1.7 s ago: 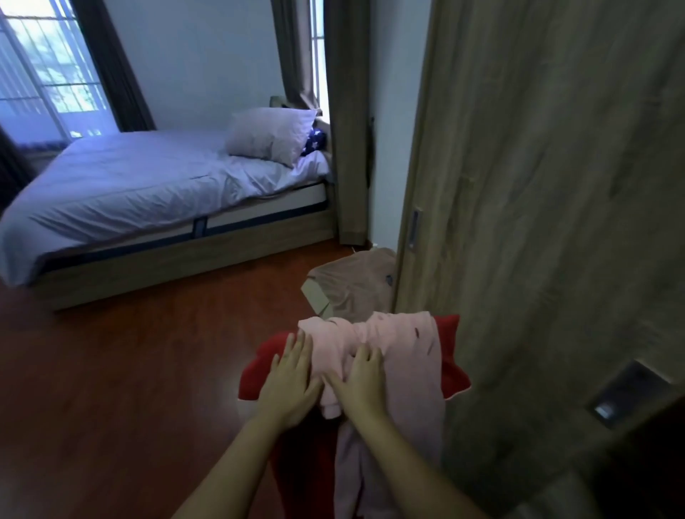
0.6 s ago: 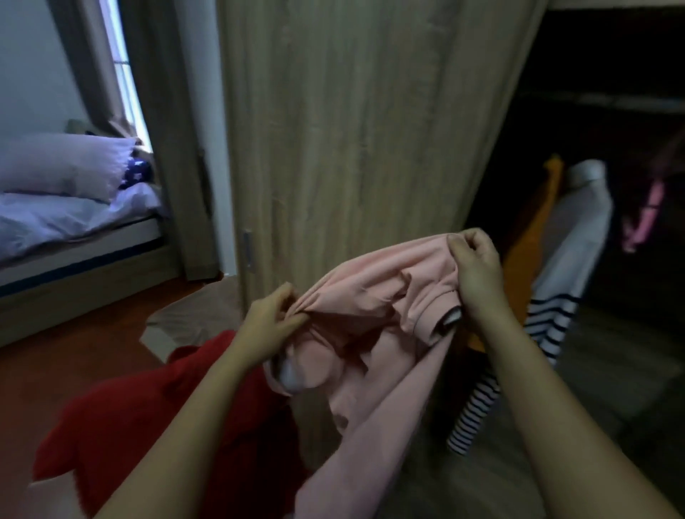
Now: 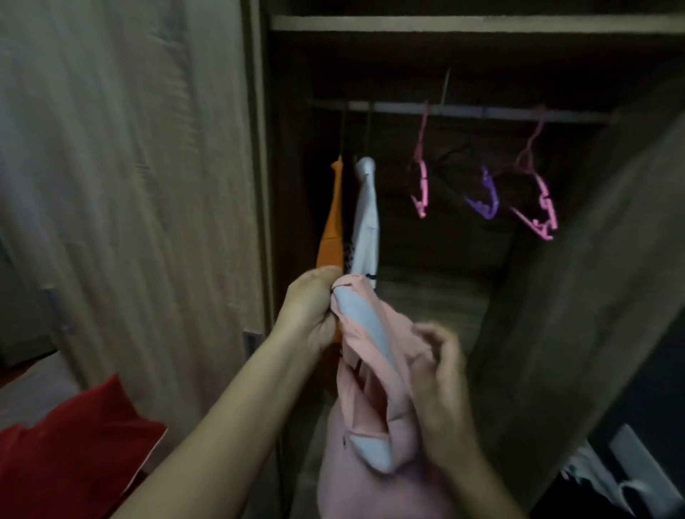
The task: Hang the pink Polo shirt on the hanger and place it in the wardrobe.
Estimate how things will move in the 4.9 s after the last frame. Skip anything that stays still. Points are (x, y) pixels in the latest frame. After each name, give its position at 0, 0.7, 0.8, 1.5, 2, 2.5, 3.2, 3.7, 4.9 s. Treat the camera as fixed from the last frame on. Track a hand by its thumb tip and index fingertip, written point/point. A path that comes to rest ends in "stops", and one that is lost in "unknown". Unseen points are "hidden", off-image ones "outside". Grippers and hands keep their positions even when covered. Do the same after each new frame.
pink polo shirt: (377, 417) (405, 417) (400, 411) (400, 435) (414, 453) (410, 466) (424, 471) (414, 465) (432, 447)
left hand: (341, 273)/(347, 272) (375, 326)/(370, 324) (349, 301)/(345, 310) (338, 340)/(336, 341) (347, 344)/(350, 347) (358, 359)/(365, 361) (373, 397)/(376, 384) (360, 333)/(355, 337) (368, 335)/(388, 334)
right hand: (393, 355)/(408, 322) (415, 305)/(418, 309) (424, 319)/(436, 329) (453, 344)/(472, 361) (502, 370)/(503, 377) (495, 384)/(488, 381) (528, 372)/(503, 347) (510, 417)/(499, 358) (524, 378)/(505, 362)

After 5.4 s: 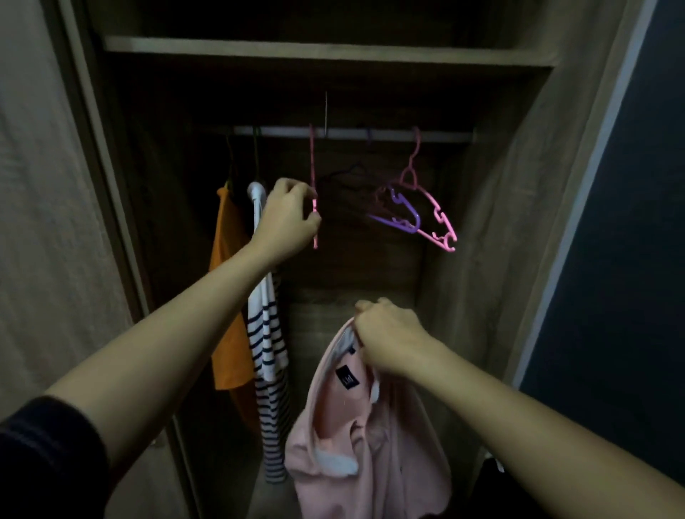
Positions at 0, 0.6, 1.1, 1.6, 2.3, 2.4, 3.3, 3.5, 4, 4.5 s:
pink polo shirt: (369, 444) (375, 374) (374, 403) (347, 422) (273, 513) (275, 506) (300, 474) (284, 483) (281, 455) (249, 440)
pink plastic hanger: (315, 203) (317, 198) (296, 221) (189, 377) (184, 391) (173, 367) (334, 341) (275, 339) (288, 307) (235, 271)
left hand: (317, 209)/(313, 190) (318, 195)/(306, 195) (282, 212)/(274, 217) (121, 403)/(138, 387) (140, 381)/(156, 351) (132, 384)/(135, 344) (135, 369)/(157, 359) (190, 336)/(203, 335) (201, 327)/(205, 310) (144, 301)/(146, 296)
right hand: (365, 337)/(360, 319) (391, 311)/(380, 297) (387, 308)/(370, 295) (363, 309)/(353, 286) (221, 313)/(254, 302) (216, 300)/(253, 294) (360, 320)/(354, 311) (318, 307)/(313, 296) (329, 267)/(320, 257) (373, 268)/(372, 254)

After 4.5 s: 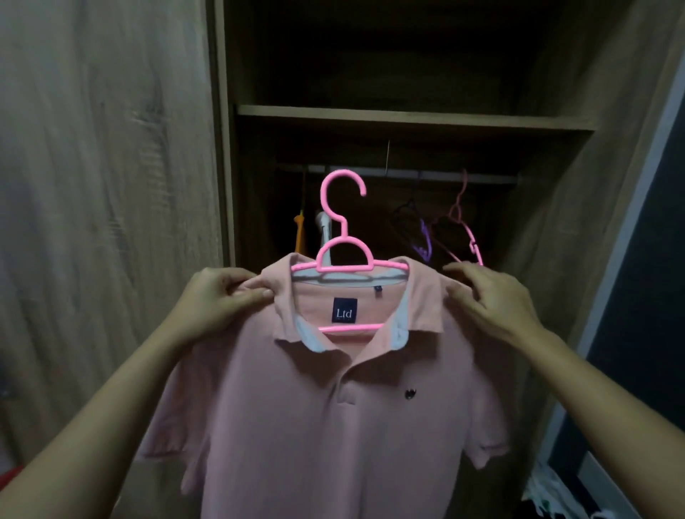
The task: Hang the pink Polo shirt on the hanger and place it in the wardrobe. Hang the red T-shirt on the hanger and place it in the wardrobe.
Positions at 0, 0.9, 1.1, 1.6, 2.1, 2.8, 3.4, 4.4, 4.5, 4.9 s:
pink polo shirt: (342, 412) (362, 379) (362, 366) (378, 286) (376, 258) (358, 296) stops
pink plastic hanger: (346, 278) (385, 263) (381, 243) (362, 188) (363, 203) stops
left hand: (273, 296)/(273, 293) (354, 309)/(341, 302) (380, 295)/(375, 261) (386, 229)/(381, 211) (395, 245)/(373, 216) (144, 362)/(123, 335) outside outside outside outside
right hand: (444, 284)/(437, 274) (352, 255)/(356, 274) (355, 238)/(358, 254) (355, 198)/(348, 202) (354, 223)/(353, 225) (176, 299)/(186, 274) outside outside outside outside

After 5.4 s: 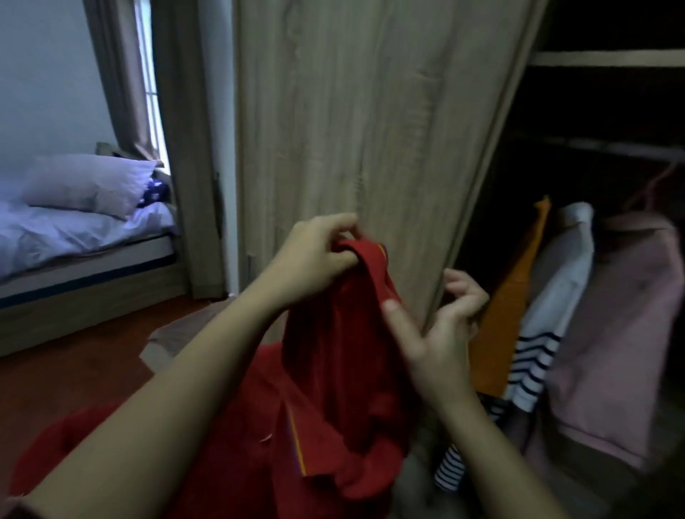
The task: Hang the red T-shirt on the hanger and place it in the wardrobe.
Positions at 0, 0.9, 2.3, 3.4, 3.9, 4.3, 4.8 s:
red shirt with yellow trim: (342, 385) (580, 498) outside outside outside outside outside
purple plastic hanger: outside outside outside (677, 339) (571, 416) (561, 406) (616, 363)
left hand: (362, 259)/(368, 255) (436, 318)/(462, 309) outside (580, 345)/(581, 332) (498, 397)/(491, 370) (513, 387)/(517, 367) (545, 518)/(528, 465)
right hand: (388, 312)/(431, 283) outside/(656, 405) outside outside outside/(663, 336) (636, 339)/(642, 348) outside

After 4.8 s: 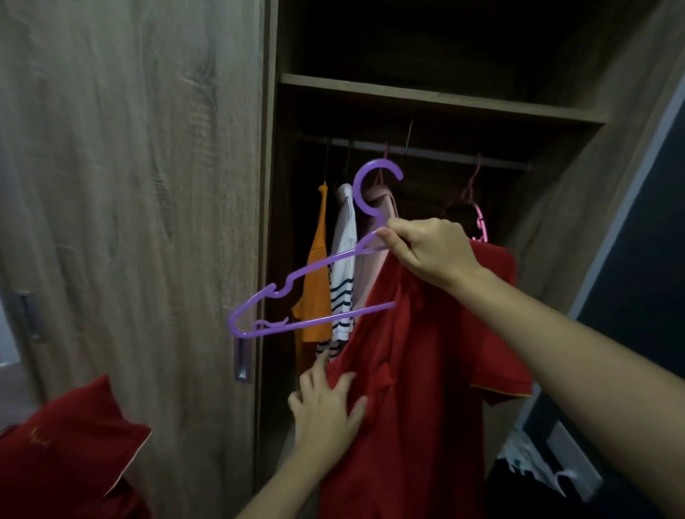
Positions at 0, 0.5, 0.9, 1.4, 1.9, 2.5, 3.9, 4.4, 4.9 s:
red shirt with yellow trim: (417, 385) (393, 417) (388, 414) (366, 402) (356, 397) (373, 388) (459, 257) (442, 256) (439, 270)
purple plastic hanger: (359, 273) (416, 311) (411, 287) (389, 265) (371, 265) (387, 255) (441, 163) (432, 172) (429, 178)
left hand: (357, 393)/(344, 367) (296, 346)/(302, 325) (375, 343)/(374, 312) (310, 268)/(286, 280) (291, 260)/(298, 260) (296, 272)/(289, 270) (468, 202)/(455, 172) (456, 221)/(438, 196) (376, 217)/(356, 193)
right hand: (386, 232)/(394, 240) (440, 276)/(457, 285) (425, 259)/(437, 279) (479, 258)/(463, 244) (453, 273)/(449, 278) (447, 264)/(457, 233) (433, 171)/(431, 177) (428, 187)/(422, 192) (395, 181)/(394, 171)

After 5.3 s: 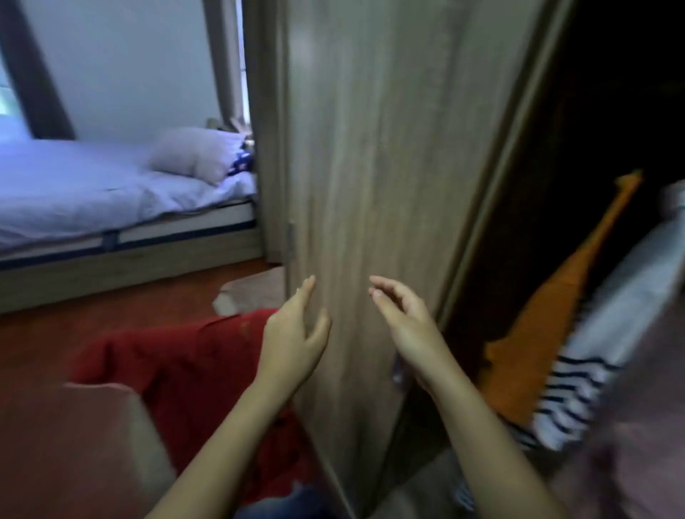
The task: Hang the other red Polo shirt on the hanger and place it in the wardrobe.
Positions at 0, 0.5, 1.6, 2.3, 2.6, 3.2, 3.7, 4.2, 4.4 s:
red polo shirt with white trim: (193, 391) (166, 373) (208, 334) outside hidden hidden outside outside outside
left hand: (326, 310)/(313, 277) (165, 327)/(152, 303) (272, 318)/(278, 288) (426, 349)/(416, 353) (632, 466)/(627, 450) outside (480, 434)/(500, 438) (504, 380)/(498, 393) (462, 341)/(462, 347)
right hand: (369, 292)/(363, 277) (221, 322)/(241, 304) (282, 317)/(275, 310) outside/(515, 510) outside outside outside outside outside

